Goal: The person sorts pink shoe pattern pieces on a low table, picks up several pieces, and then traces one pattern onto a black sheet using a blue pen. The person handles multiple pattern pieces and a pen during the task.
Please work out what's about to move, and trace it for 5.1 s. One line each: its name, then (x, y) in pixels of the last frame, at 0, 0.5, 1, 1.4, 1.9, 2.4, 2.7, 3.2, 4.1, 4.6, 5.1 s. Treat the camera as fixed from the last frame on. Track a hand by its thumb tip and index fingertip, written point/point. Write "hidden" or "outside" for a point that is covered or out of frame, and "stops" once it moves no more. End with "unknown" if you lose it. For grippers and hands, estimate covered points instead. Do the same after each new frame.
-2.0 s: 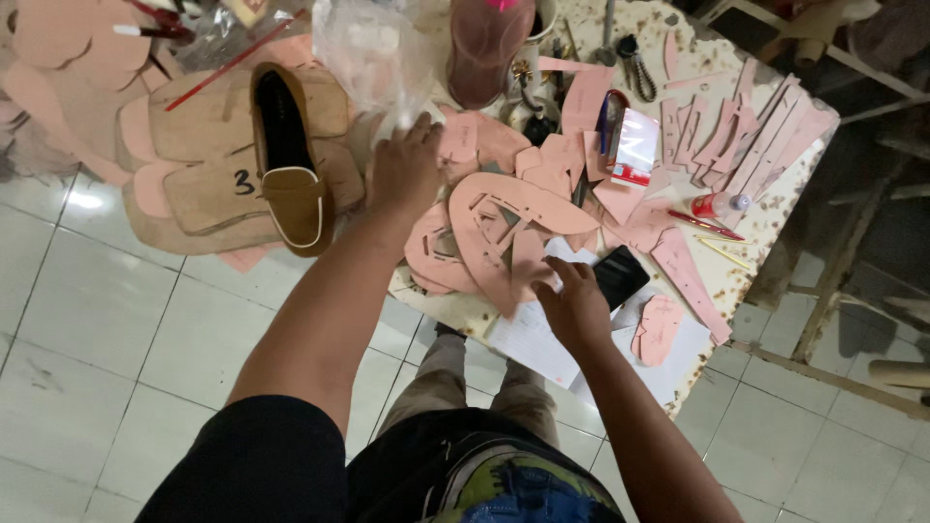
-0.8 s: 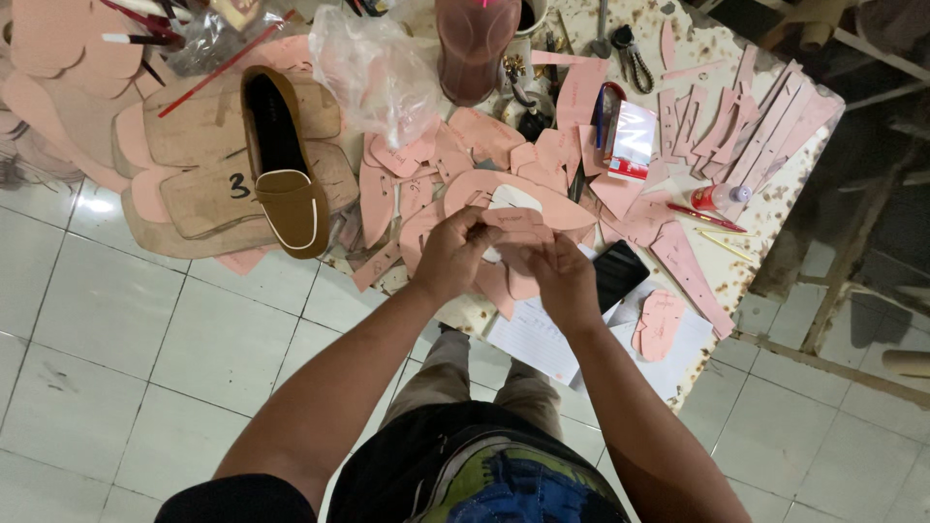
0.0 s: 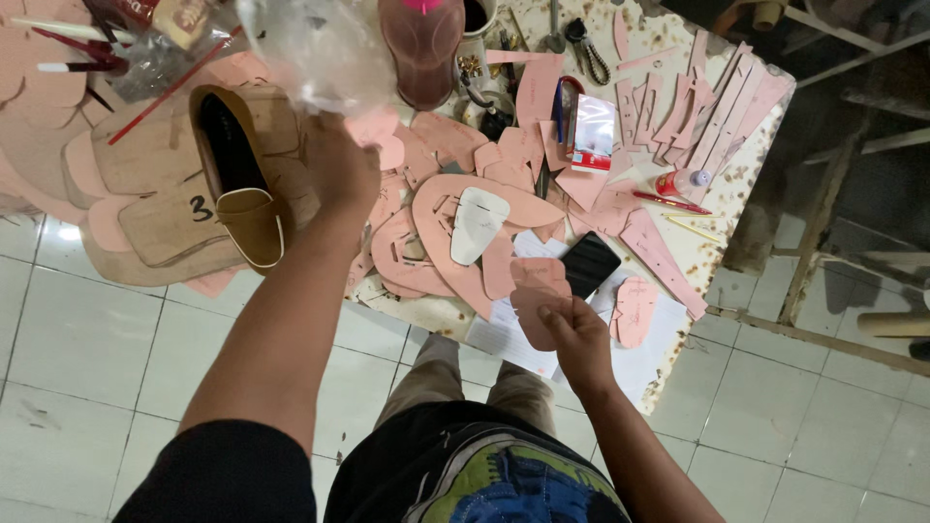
pink tongue-shaped pattern piece: (541, 301) (574, 305) (639, 319) (619, 293) (633, 275) (708, 152) (670, 142) (670, 142) (670, 142) (670, 142) hidden
wide pink tongue-shaped pattern piece: hidden hidden hidden hidden hidden hidden hidden (560, 309) (580, 309) (612, 259) (653, 134)
pink notched pattern piece: hidden hidden hidden hidden hidden hidden hidden hidden hidden (537, 283) (562, 300)
clear plastic bag: (323, 51) (332, 94) stops
left hand: (374, 148)/(334, 107) (471, 282)/(472, 256) (572, 314)/(571, 292) (590, 301)/(591, 277) (554, 302)/(550, 278) (542, 309)/(534, 278) (574, 323)/(568, 292) (550, 322)/(555, 293) (554, 296)/(553, 280) (521, 289)/(536, 274) (546, 311)/(542, 291)
right hand: (546, 311)/(545, 307) (596, 299)/(576, 301) (661, 311)/(648, 304) (655, 343)/(663, 320) (642, 309)/(634, 306) (723, 204)/(710, 194) (611, 281)/(598, 275) (658, 305)/(655, 296) (632, 352)/(622, 342) (658, 280)/(647, 280) (630, 281)/(616, 277)

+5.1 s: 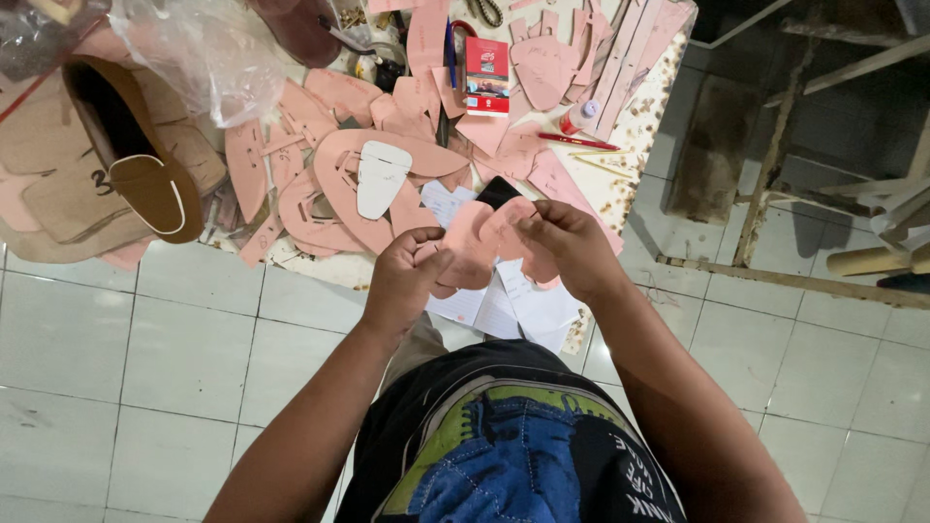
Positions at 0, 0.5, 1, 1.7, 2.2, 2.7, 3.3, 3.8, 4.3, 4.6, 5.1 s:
pink notched pattern piece: (465, 244) (442, 232) (463, 232) (491, 337) (474, 258) (464, 235) (449, 224) (456, 233) (430, 245) (443, 246) (445, 245)
pink notched pattern piece: hidden (490, 214) (522, 201) (549, 228) (544, 228) (500, 253) (481, 257) (487, 264) (461, 273) (478, 277) (488, 276)
small pink notched pattern piece: hidden (525, 250) (547, 255) (570, 285) (566, 295) (532, 320) (544, 303) (546, 291) (563, 326) stops
left hand: (447, 254)/(448, 237) (435, 247)/(433, 214) (442, 246)/(439, 221) (492, 332)/(495, 311) (459, 266)/(471, 252) (476, 268)/(476, 244) (459, 257)/(460, 240) (468, 267)/(467, 253) (444, 272)/(447, 265) (460, 276)/(457, 265) (466, 272)/(460, 267)
right hand: (526, 218)/(517, 217) (541, 240)/(535, 238) (561, 247)/(560, 245) (578, 276)/(574, 275) (572, 277)/(558, 275) (529, 291)/(519, 296) (550, 286)/(547, 292) (551, 277)/(551, 280) (539, 288)/(560, 280) (534, 274)/(579, 240) (594, 269)/(591, 273)

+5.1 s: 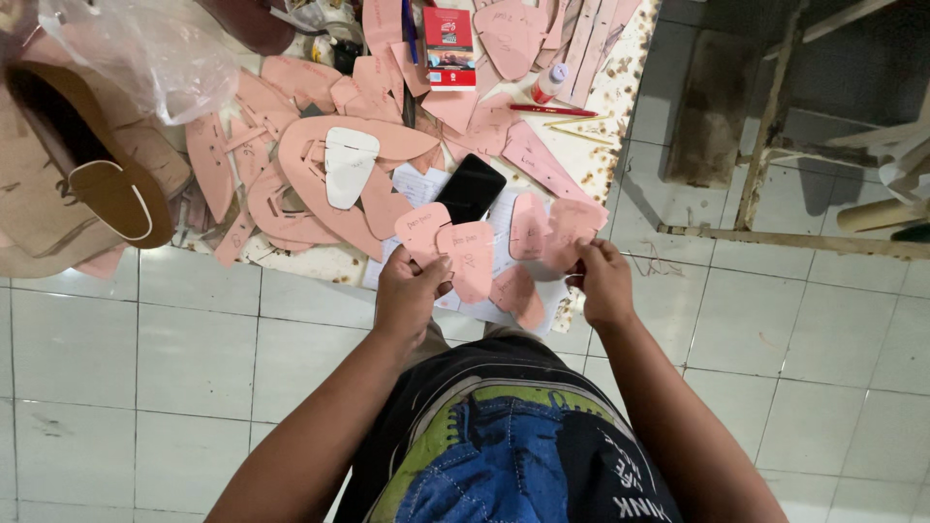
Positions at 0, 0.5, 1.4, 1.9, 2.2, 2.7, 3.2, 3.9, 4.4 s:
pink notched pattern piece: (421, 230) (436, 228) (438, 234) (457, 225) (458, 215) (446, 214) (457, 202) (478, 184) (478, 196)
pink notched pattern piece: (468, 259) (478, 261) (442, 257) (457, 250) (449, 246) (439, 243) (444, 237) (457, 227) (456, 238)
pink notched pattern piece: (527, 225) (527, 225) (531, 226) (504, 271) (495, 266) (491, 265) (501, 270) (535, 299) (538, 325)
small pink notched pattern piece: (517, 295) (517, 295) (517, 295) (517, 295) (517, 295) (524, 294) (567, 278) (621, 348) (637, 385)
left hand: (445, 256)/(439, 252) (460, 259)/(453, 251) (439, 277)/(447, 258) (464, 270)/(471, 255) (474, 273)/(472, 248) (466, 270)/(466, 249) (471, 265)/(471, 244) (486, 264)/(488, 225) (496, 287)/(494, 230)
right hand: (581, 243)/(579, 247) (526, 263)/(519, 267) (524, 258)/(561, 222) (533, 269)/(530, 261) (529, 276)/(531, 258) (514, 318)/(533, 263) (564, 259)/(547, 253) (574, 285)/(564, 257) (563, 294)/(560, 262)

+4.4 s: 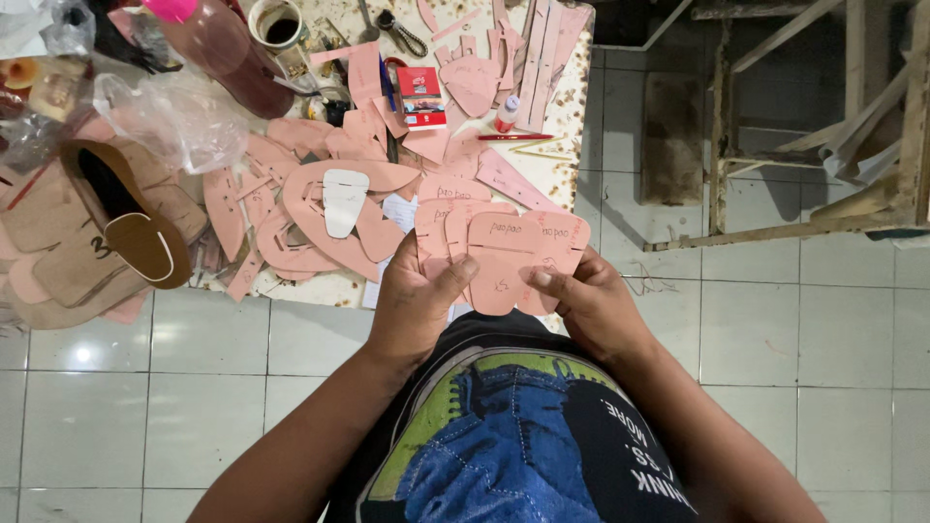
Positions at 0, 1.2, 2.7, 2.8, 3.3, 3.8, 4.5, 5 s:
pink notched pattern piece: (448, 189) (461, 190) (392, 217) (393, 218) (462, 220) (444, 237) (490, 257) (482, 266)
pink notched pattern piece: (433, 227) (461, 247) (393, 245) (393, 245) hidden hidden hidden hidden
pink notched pattern piece: (498, 264) (531, 251) (441, 258) (442, 259) (463, 263) hidden hidden hidden
small pink notched pattern piece: (555, 254) (590, 230) (552, 237) (547, 239) (489, 264) (526, 249) hidden hidden
left hand: (471, 263)/(466, 219) (441, 255)/(472, 238) (416, 268)/(419, 250) (418, 268)/(421, 251) (449, 265)/(473, 262) (430, 258)/(446, 249) (476, 272)/(479, 270) (461, 260)/(477, 243)
right hand: (536, 274)/(531, 249) (558, 257)/(557, 227) (569, 244)/(551, 244) (564, 250)/(547, 245) (500, 269)/(497, 260) (538, 253)/(537, 247) (502, 259)/(495, 257) (503, 271)/(493, 248)

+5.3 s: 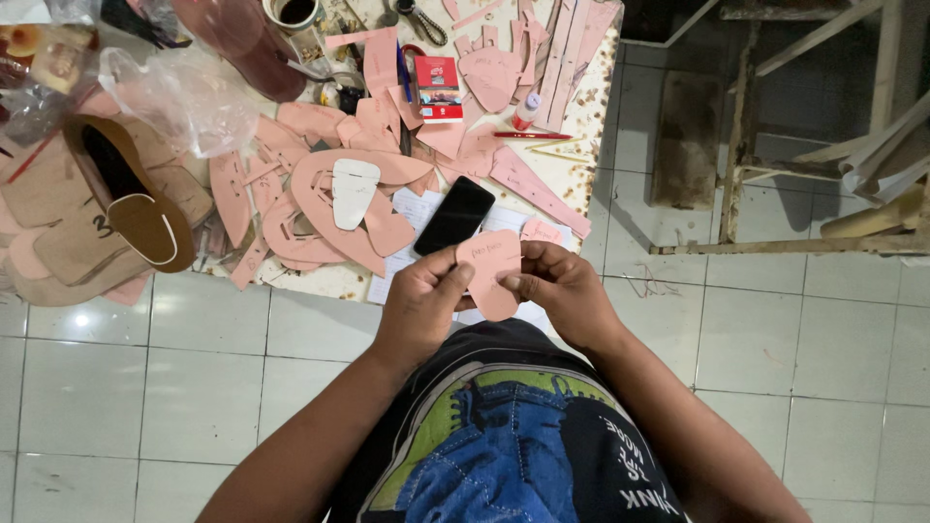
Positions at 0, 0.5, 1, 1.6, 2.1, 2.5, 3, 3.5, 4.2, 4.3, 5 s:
pink notched pattern piece: (490, 272) (469, 244) (496, 265) (505, 255) (489, 250) (490, 252) (491, 258) (483, 255) (557, 221) (558, 226) (548, 235)
left hand: (467, 266)/(485, 252) (437, 248)/(443, 225) (456, 262)/(462, 234) (459, 257)/(478, 246) (441, 246)/(454, 238) (441, 250)/(455, 241) (450, 255)/(463, 242) (448, 258)/(451, 237) (436, 254)/(441, 232) (437, 255)/(441, 232) (448, 252)/(451, 235)
right hand: (512, 278)/(505, 256) (508, 283)/(502, 272) (536, 255)/(531, 234) (549, 252)/(548, 232) (541, 270)/(530, 257) (542, 269)/(532, 261) (534, 264)/(531, 242) (523, 273)/(519, 263) (578, 254)/(569, 253) (581, 251)/(572, 255) (578, 266)/(581, 248)

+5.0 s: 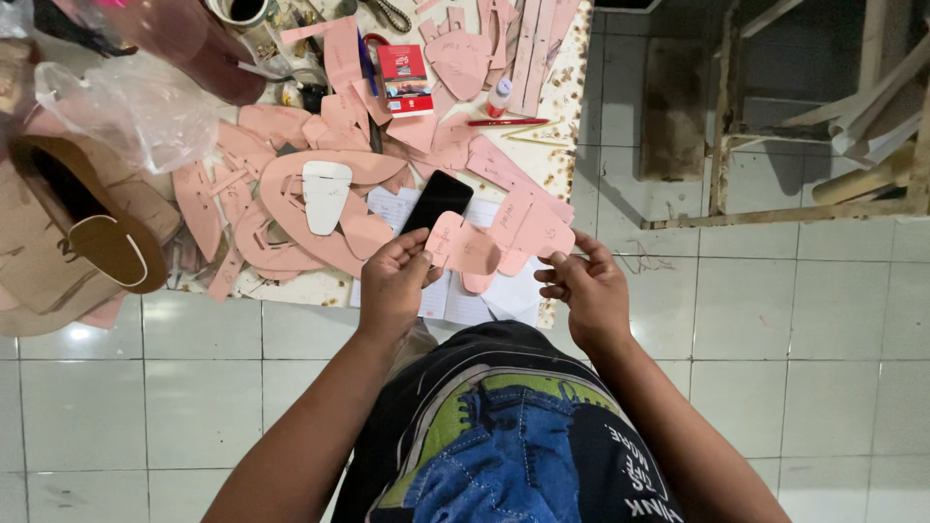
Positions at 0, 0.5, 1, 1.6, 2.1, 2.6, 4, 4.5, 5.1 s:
pink notched pattern piece: (529, 227) (533, 229) (525, 226) (447, 255) (350, 288) (299, 306) (314, 276) (421, 287) (466, 252)
left hand: (427, 252)/(429, 234) (433, 264)/(442, 256) (416, 270)/(422, 256) (412, 265)/(429, 270) (331, 285)/(345, 279) (279, 308)/(292, 300) (295, 289)/(302, 266) (401, 285)/(413, 260) (450, 279)/(462, 256)
right hand: (562, 257)/(564, 238) (569, 257)/(561, 252) (560, 254)/(559, 251) (491, 280)/(481, 276) (494, 206)/(490, 201) (462, 167)/(485, 127) (472, 136)/(483, 126) (445, 263)/(434, 250) (511, 276)/(511, 256)

